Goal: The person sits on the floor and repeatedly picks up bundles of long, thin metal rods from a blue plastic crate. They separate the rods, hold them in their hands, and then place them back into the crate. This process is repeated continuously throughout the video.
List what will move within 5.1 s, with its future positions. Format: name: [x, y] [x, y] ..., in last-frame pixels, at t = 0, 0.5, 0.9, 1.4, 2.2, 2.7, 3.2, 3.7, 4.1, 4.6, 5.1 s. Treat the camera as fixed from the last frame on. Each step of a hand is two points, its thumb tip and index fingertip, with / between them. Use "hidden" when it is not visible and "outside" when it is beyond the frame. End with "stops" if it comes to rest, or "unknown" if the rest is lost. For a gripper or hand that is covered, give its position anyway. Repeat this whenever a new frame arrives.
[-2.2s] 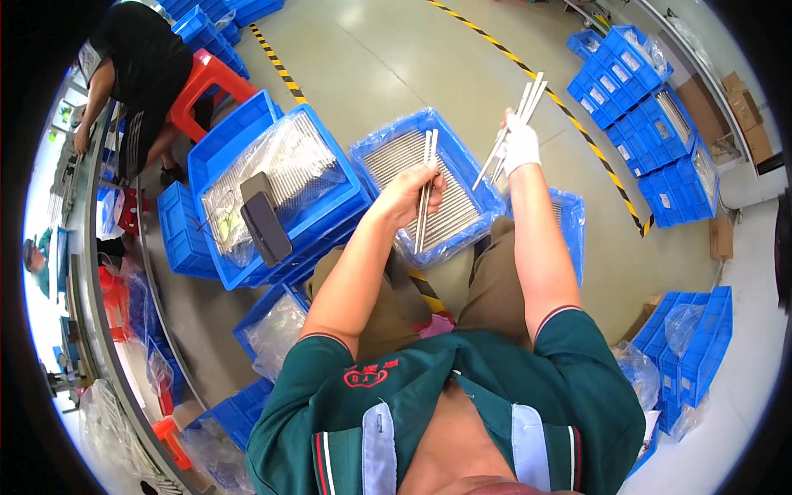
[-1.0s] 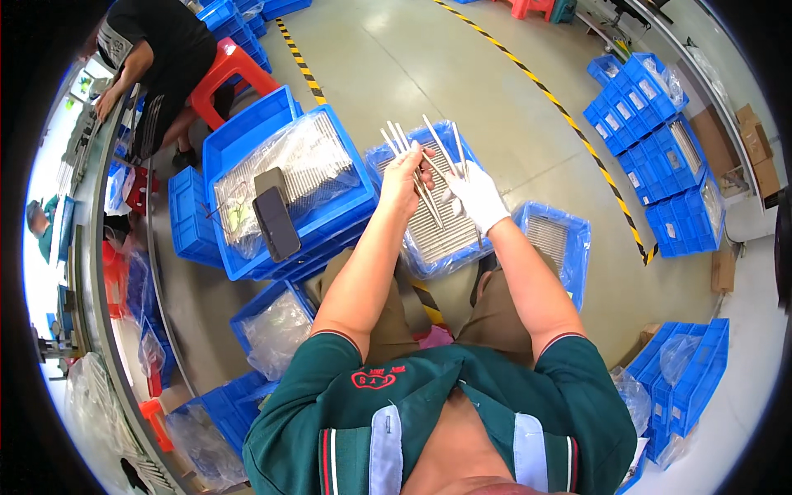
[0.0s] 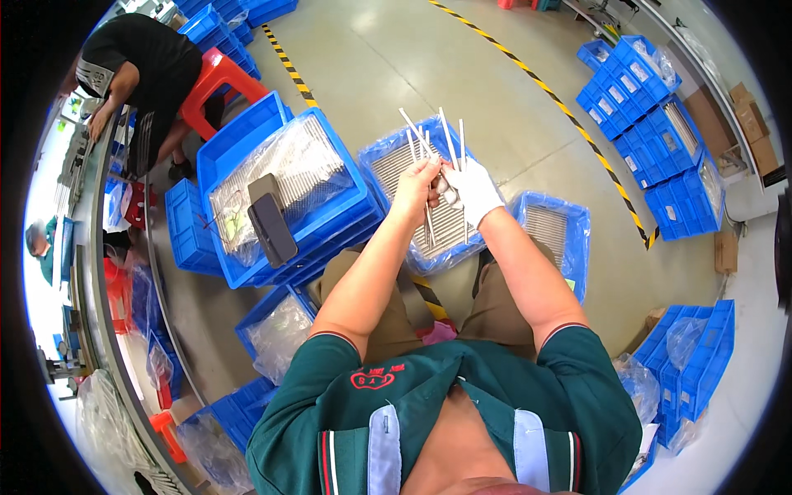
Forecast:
bundle of thin metal rods: [433, 177] [451, 202] [442, 194] [420, 185] [422, 182] [427, 185] [445, 202] [433, 198] [434, 198] [383, 167] [384, 169]
left hand: [437, 160]/[445, 170] [467, 192]/[466, 205] [440, 166]/[450, 180] [425, 159]/[433, 170] [423, 151]/[437, 158] [435, 161]/[442, 174] [458, 174]/[462, 190] [437, 170]/[446, 185] [433, 170]/[444, 183] [372, 134]/[386, 142] [362, 136]/[380, 142]
right hand: [444, 166]/[439, 168] [464, 133]/[467, 146] [477, 134]/[477, 149] [446, 153]/[449, 162] [437, 166]/[432, 162] [440, 164]/[436, 162] [451, 140]/[456, 157] [491, 125]/[489, 137] [431, 156]/[436, 168] [447, 171]/[434, 167] [434, 187]/[425, 179]

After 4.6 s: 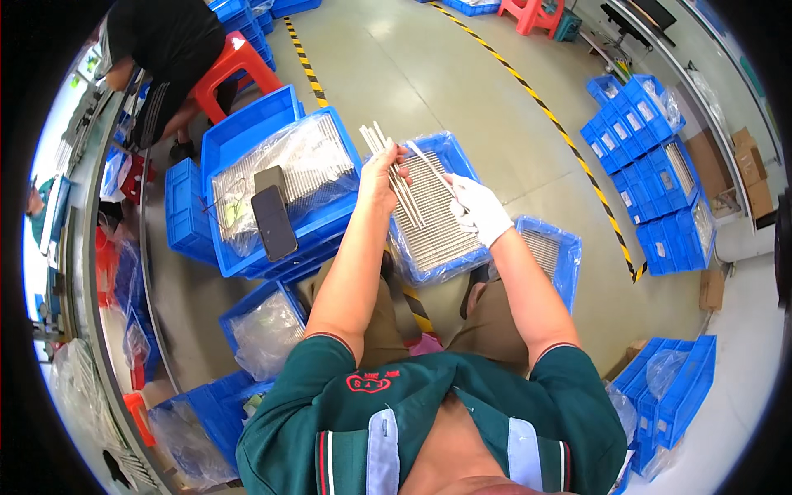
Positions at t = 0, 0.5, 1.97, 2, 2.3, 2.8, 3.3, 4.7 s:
bundle of thin metal rods: [395, 176] [396, 177] [433, 196] [433, 196] [438, 209] [438, 200] [432, 195] [434, 240]
left hand: [388, 142]/[400, 151] [378, 142]/[394, 151] [450, 181]/[453, 191] [450, 182]/[453, 192] [460, 197]/[455, 211] [443, 174]/[450, 188] [434, 167]/[443, 181] [417, 155]/[427, 170]
right hand: [456, 187]/[444, 182] [443, 201]/[434, 193] [456, 175]/[449, 192] [456, 175]/[449, 192] [450, 162]/[453, 176] [459, 173]/[457, 185] [451, 177]/[449, 178] [454, 247]/[454, 231]

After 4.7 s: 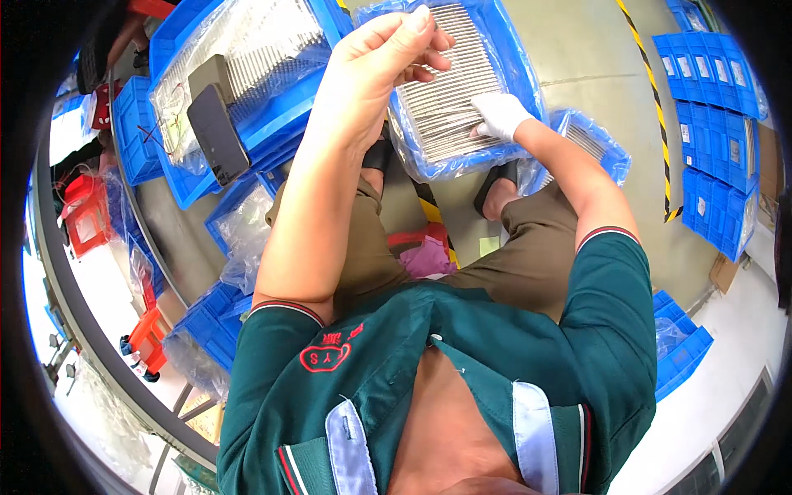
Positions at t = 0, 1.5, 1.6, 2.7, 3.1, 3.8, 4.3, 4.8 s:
bundle of thin metal rods: [450, 120] [463, 104] [463, 104] [463, 104] [463, 104] hidden hidden hidden
bundle of thin metal rods: hidden hidden hidden [561, 169] [547, 177] hidden hidden [583, 184]
left hand: [422, 17]/[444, 43] [429, 26]/[451, 50] [436, 28]/[455, 49] [469, 63]/[474, 89] [469, 62]/[476, 87] [482, 70]/[486, 91] [469, 57]/[472, 82] [470, 43]/[474, 74]
right hand: [477, 131]/[480, 110] [487, 76]/[472, 88] [490, 77]/[490, 84] [575, 177]/[575, 171] [555, 199]/[553, 198] [574, 214]/[573, 210] [566, 217]/[568, 217] [581, 196]/[563, 197]

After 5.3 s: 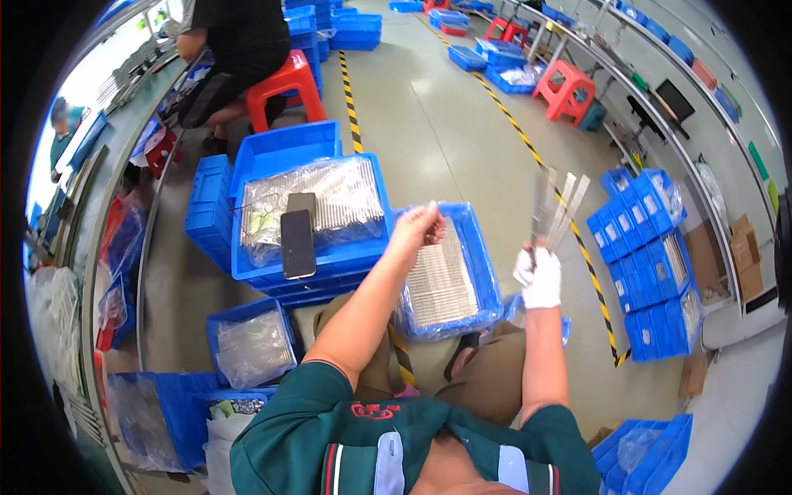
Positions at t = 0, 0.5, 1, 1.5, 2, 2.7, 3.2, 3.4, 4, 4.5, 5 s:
bundle of thin metal rods: [551, 218] [461, 228] [469, 221] [477, 220] [508, 213] [555, 231] [489, 217] [474, 213] [456, 228] [467, 222] [465, 223]
left hand: [433, 205]/[438, 223] [407, 196]/[422, 206] [444, 218]/[452, 228] [464, 234]/[466, 245] [471, 256]/[464, 270] [487, 302]/[475, 321] [468, 258]/[471, 274] [470, 271]/[466, 286] [412, 196]/[425, 205] [447, 220]/[456, 230] [449, 225]/[454, 236]
right hand: [540, 238]/[526, 249] [465, 256]/[465, 264] [469, 250]/[467, 253] [475, 249]/[474, 251] [497, 232]/[491, 238] [535, 229]/[535, 238] [469, 243]/[471, 247] [463, 241]/[465, 246] [460, 258]/[460, 262] [465, 247]/[462, 251] [462, 250]/[466, 253]

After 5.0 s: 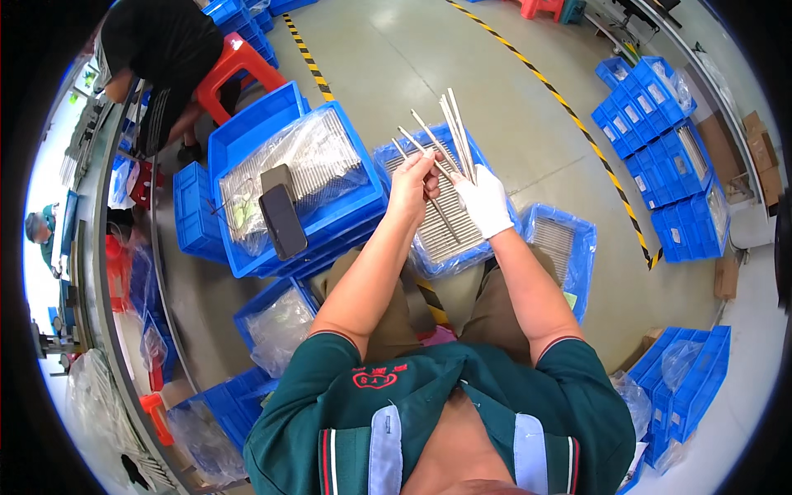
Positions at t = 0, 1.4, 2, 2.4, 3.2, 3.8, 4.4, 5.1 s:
bundle of thin metal rods: [450, 146] [481, 141] [480, 139] [463, 148] [440, 155] [456, 146] [464, 160] [463, 154]
left hand: [433, 153]/[441, 163] [460, 180]/[468, 202] [477, 193]/[487, 205] [472, 183]/[475, 201] [460, 191]/[461, 205] [387, 156]/[403, 164] [409, 143]/[424, 152] [457, 173]/[461, 186]
right hand: [454, 176]/[461, 178] [467, 162]/[469, 169] [473, 157]/[471, 157] [462, 154]/[462, 162] [441, 159]/[442, 169] [468, 174]/[468, 188] [477, 190]/[479, 194] [466, 180]/[467, 185]

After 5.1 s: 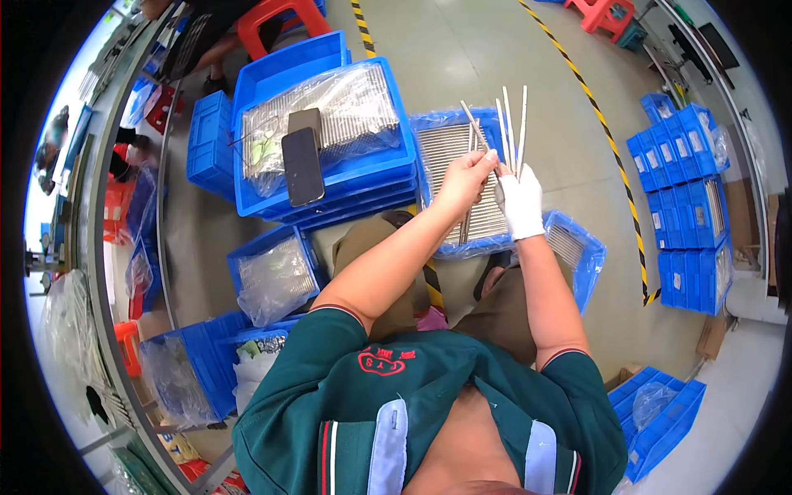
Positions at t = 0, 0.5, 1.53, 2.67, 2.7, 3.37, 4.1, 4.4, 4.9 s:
bundle of thin metal rods: [505, 141] [549, 131] [488, 155] [481, 154] [481, 155] [496, 186] [480, 189] [470, 176] [444, 156]
left hand: [496, 159]/[496, 172] [504, 177]/[500, 191] [484, 167]/[491, 182] [485, 156]/[490, 168] [486, 157]/[490, 170] [504, 185]/[501, 198] [487, 168]/[491, 188] [478, 158]/[485, 174] [430, 117]/[444, 127]
right hand: [501, 167]/[500, 173] [523, 146]/[518, 149] [489, 151]/[487, 161] [491, 161]/[490, 170] [491, 162]/[490, 171] [503, 149]/[502, 156] [490, 150]/[489, 163] [486, 147]/[485, 157] [496, 183]/[493, 188]

